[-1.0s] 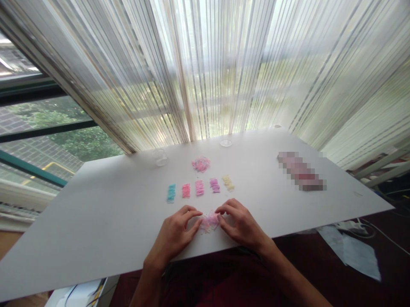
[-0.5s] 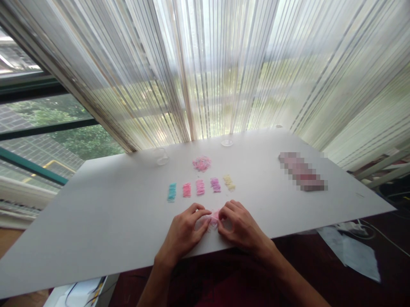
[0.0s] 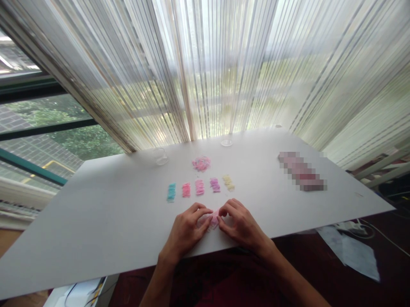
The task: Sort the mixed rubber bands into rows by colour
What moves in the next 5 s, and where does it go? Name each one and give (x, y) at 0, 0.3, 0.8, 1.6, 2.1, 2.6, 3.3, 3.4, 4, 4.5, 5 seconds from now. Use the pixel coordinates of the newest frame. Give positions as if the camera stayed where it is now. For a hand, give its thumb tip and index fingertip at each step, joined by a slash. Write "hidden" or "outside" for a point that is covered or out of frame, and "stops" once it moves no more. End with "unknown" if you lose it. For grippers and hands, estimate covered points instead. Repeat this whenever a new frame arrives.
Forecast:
yellow rubber band: hidden hidden hidden (213, 214) (214, 213) (214, 213) (223, 205) (229, 198) (232, 195) (231, 192) (230, 191)
left hand: (211, 218)/(214, 214) (210, 217)/(213, 216) (209, 216)/(211, 216) (208, 216)/(210, 215) (210, 217)/(211, 216) (210, 219)/(211, 217) (208, 216)/(210, 214) (207, 216)/(209, 214) (207, 215)/(209, 214) (206, 215)/(209, 215) (200, 215)/(203, 212)
right hand: (220, 216)/(222, 220) (219, 216)/(220, 220) (219, 216)/(218, 219) (216, 219)/(216, 218) (218, 215)/(216, 218) (218, 215)/(217, 216) (228, 205)/(226, 208) (234, 197)/(232, 200) (238, 198)/(234, 200) (237, 196)/(231, 194) (237, 198)/(233, 199)

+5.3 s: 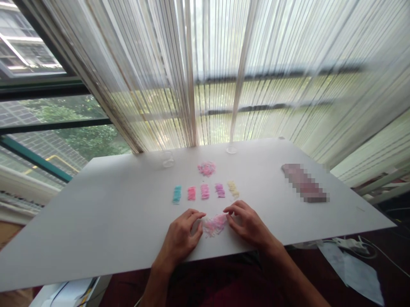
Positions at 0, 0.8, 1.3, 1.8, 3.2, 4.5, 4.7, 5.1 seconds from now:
light blue rubber band: hidden hidden hidden hidden (216, 218) (215, 218) (212, 218) (190, 203)
left hand: (200, 223)/(207, 216) (205, 216)/(208, 220) (207, 215)/(211, 216) (212, 219)/(214, 217) (213, 221)/(213, 220) (212, 220)/(212, 221) (210, 222)/(210, 223) (187, 206)/(189, 206)
right hand: (228, 216)/(223, 215) (225, 219)/(220, 218) (222, 220)/(219, 214) stops

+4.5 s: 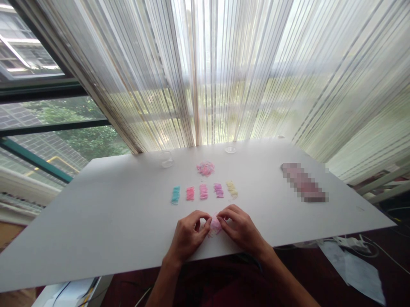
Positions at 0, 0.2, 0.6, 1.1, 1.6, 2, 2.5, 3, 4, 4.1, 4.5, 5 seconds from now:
light blue rubber band: (213, 218) (211, 219) (189, 204) (177, 206) (175, 203) stops
yellow rubber band: hidden hidden hidden hidden hidden (217, 214) (217, 214) (236, 200) stops
left hand: (210, 221)/(211, 222) (208, 222)/(209, 223) (186, 207)/(188, 206) (176, 209)/(177, 207) (214, 216)/(215, 215) (214, 218)/(216, 218) (213, 219)/(214, 218) stops
right hand: (220, 218)/(217, 222) (219, 220)/(217, 221) (220, 218)/(216, 220) (220, 218)/(217, 220) (223, 215)/(221, 208) (221, 217)/(219, 217) (222, 216)/(221, 219) (239, 200)/(238, 203) (241, 203)/(234, 200) stops

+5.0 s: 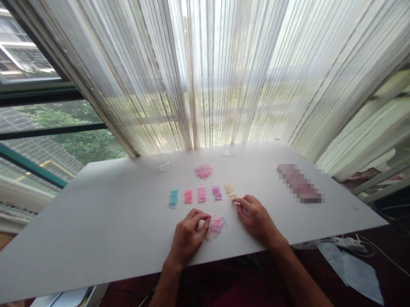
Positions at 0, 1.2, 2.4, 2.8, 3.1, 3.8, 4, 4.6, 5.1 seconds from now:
pale pink rubber band: hidden hidden hidden (215, 217) (214, 217) (204, 217) (192, 211) (191, 208) (202, 205)
left hand: (208, 221)/(211, 220) (205, 228)/(209, 223) (212, 222)/(214, 224) (210, 222)/(212, 218) (211, 221)/(212, 222) (202, 219)/(204, 218) (190, 212)/(191, 211) (189, 209)/(190, 207) (199, 206)/(200, 206)
right hand: (238, 205)/(231, 202) (222, 225)/(217, 224) (220, 221)/(217, 221) (222, 219)/(219, 220) (222, 219)/(219, 220) (220, 220)/(217, 220) (221, 220)/(218, 221) stops

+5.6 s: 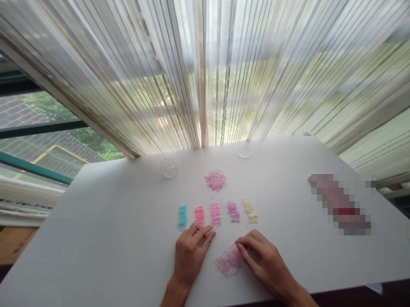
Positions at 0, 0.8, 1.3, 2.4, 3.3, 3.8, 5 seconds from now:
left hand: (212, 232)/(213, 228) (213, 233)/(217, 230) (213, 234)/(217, 229) (219, 262)/(223, 250) (221, 256)/(224, 254) stops
right hand: (240, 244)/(236, 248) (226, 235)/(219, 229) (226, 235)/(220, 232) (239, 253)/(232, 249) (232, 259)/(227, 257) (229, 261)/(227, 264) (232, 257)/(228, 254)

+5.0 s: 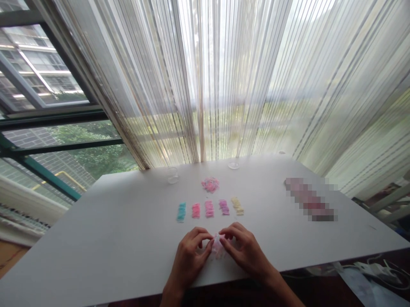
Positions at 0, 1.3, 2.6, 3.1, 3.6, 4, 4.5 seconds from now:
yellow rubber band: (218, 235) (243, 216) stops
right hand: (222, 238)/(219, 237) (243, 219)/(241, 221) (247, 219)/(241, 217) (243, 224)/(237, 223) (230, 238)/(224, 236) (231, 237)/(224, 237) (226, 244)/(221, 238)

